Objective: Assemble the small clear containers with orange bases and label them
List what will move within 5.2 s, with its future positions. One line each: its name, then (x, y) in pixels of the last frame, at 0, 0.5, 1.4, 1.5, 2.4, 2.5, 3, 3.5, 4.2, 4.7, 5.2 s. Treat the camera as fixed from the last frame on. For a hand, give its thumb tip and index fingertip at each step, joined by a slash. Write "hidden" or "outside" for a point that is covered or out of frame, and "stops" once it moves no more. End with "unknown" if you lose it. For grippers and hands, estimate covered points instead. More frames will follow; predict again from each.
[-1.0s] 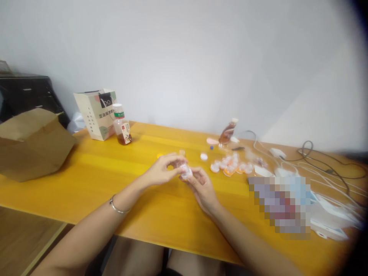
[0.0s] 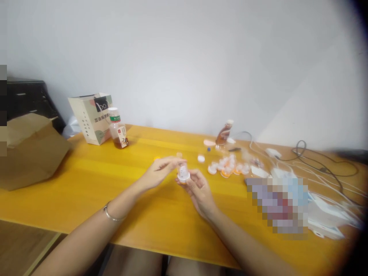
small clear container with orange base: (183, 174) (185, 175) (184, 179) (184, 179) (187, 175) (186, 175) (183, 179) (185, 181) (185, 181) (189, 177) (192, 181)
left hand: (179, 163)/(188, 162) (183, 174)/(188, 163) (183, 171)/(187, 166) (183, 172)/(186, 168) (182, 171)/(186, 164) (184, 170)/(184, 162) (182, 172)/(186, 172) (187, 177)/(176, 183) (189, 186)/(182, 182) (189, 172)/(193, 165) (191, 175)/(194, 170)
right hand: (188, 179)/(189, 174) (190, 183)/(191, 176) (189, 180)/(184, 173) (190, 180)/(183, 174) (192, 173)/(181, 178) (192, 173)/(181, 177) (189, 176)/(179, 181) (190, 177)/(184, 187) (183, 177)/(189, 193) (191, 172)/(187, 184) (192, 177)/(192, 184)

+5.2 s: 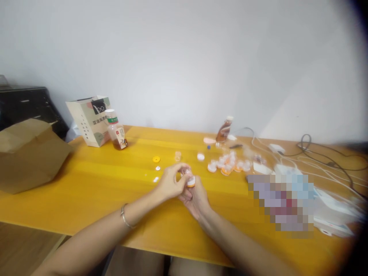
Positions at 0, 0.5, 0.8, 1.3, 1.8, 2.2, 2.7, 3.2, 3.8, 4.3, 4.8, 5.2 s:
small clear container with orange base: (190, 180) (186, 184) (189, 182) (188, 180) (191, 182) (184, 179) (182, 173) (180, 172) (180, 174) stops
left hand: (188, 174)/(191, 169) (189, 187)/(182, 181) (192, 178)/(183, 179) (181, 178)/(191, 170) (188, 175)/(180, 180) (182, 180)/(189, 173) (179, 172)/(186, 158) (181, 178)/(185, 159) (180, 175)/(184, 163) (180, 172)/(182, 163) (182, 173)/(181, 166) (178, 168)/(186, 162)
right hand: (189, 176)/(189, 183) (186, 176)/(188, 185) (192, 176)/(193, 184) (192, 170)/(186, 174) (197, 172)/(193, 178) (191, 172)/(187, 175) (187, 175)/(185, 166) (182, 180)/(182, 168) (180, 181)/(183, 169) (180, 180)/(184, 172) (180, 179)/(183, 172) (183, 178)/(180, 170)

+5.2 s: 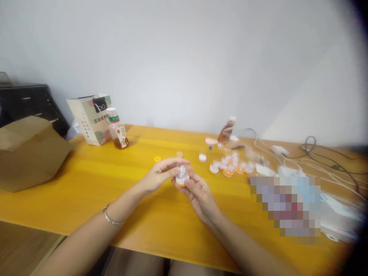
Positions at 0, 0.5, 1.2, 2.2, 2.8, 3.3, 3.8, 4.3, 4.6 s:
small clear container with orange base: (182, 176) (182, 175) (185, 172) (185, 169) (185, 169) (187, 169) (185, 170) (203, 162) (209, 167)
left hand: (181, 169)/(189, 163) (180, 168)/(188, 163) (180, 169)/(184, 158) (186, 179)/(184, 168) (186, 175)/(187, 167) (183, 173)/(185, 170) (178, 170)/(181, 155) (171, 166)/(180, 159) (168, 162)/(177, 159)
right hand: (186, 180)/(183, 171) (187, 178)/(185, 169) (187, 176)/(189, 171) (190, 174)/(190, 169) (191, 173)/(190, 170) (185, 176)/(185, 166) (187, 178)/(190, 165) (200, 166)/(204, 165) (207, 169)/(211, 169)

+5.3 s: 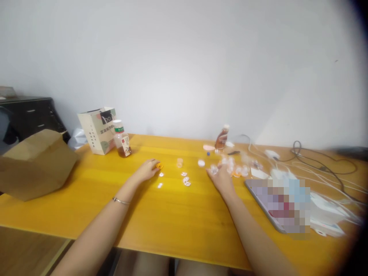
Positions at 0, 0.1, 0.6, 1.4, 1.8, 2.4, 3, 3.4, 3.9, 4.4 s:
round orange base: (159, 166) (158, 166) (162, 175) (180, 185) (175, 195) (174, 191) stops
left hand: (158, 168)/(161, 165) (161, 170)/(163, 166) (162, 176)/(163, 172) (179, 182)/(180, 182) (176, 192)/(176, 193) (148, 180)/(149, 179) (155, 179)/(155, 182) (173, 189)/(175, 191) stops
right hand: (208, 169)/(217, 166) (208, 167)/(216, 165) (205, 167)/(209, 166) (183, 182)/(183, 178) (177, 194)/(179, 191) (178, 190)/(179, 189) (175, 196)/(175, 188) stops

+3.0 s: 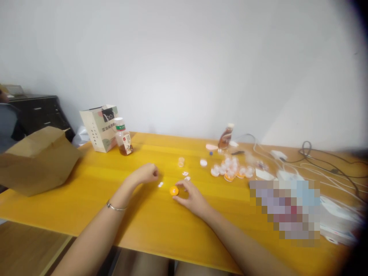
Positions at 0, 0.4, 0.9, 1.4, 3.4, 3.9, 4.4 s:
left hand: (155, 178)/(155, 180) (174, 188)/(175, 190) stops
right hand: (176, 196)/(176, 187) (175, 194)/(175, 186) (175, 195)/(175, 187) (176, 194)/(176, 186) (177, 193)/(175, 190) (177, 193)/(174, 190) (176, 193)/(173, 194)

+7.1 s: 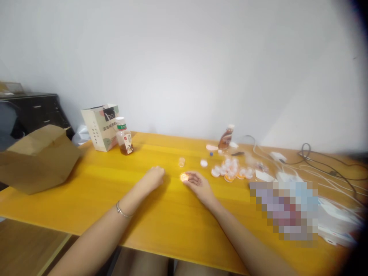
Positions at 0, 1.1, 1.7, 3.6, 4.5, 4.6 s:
left hand: (159, 178)/(162, 179) (177, 175)/(181, 176) (157, 188)/(157, 183) (179, 187)/(182, 187) stops

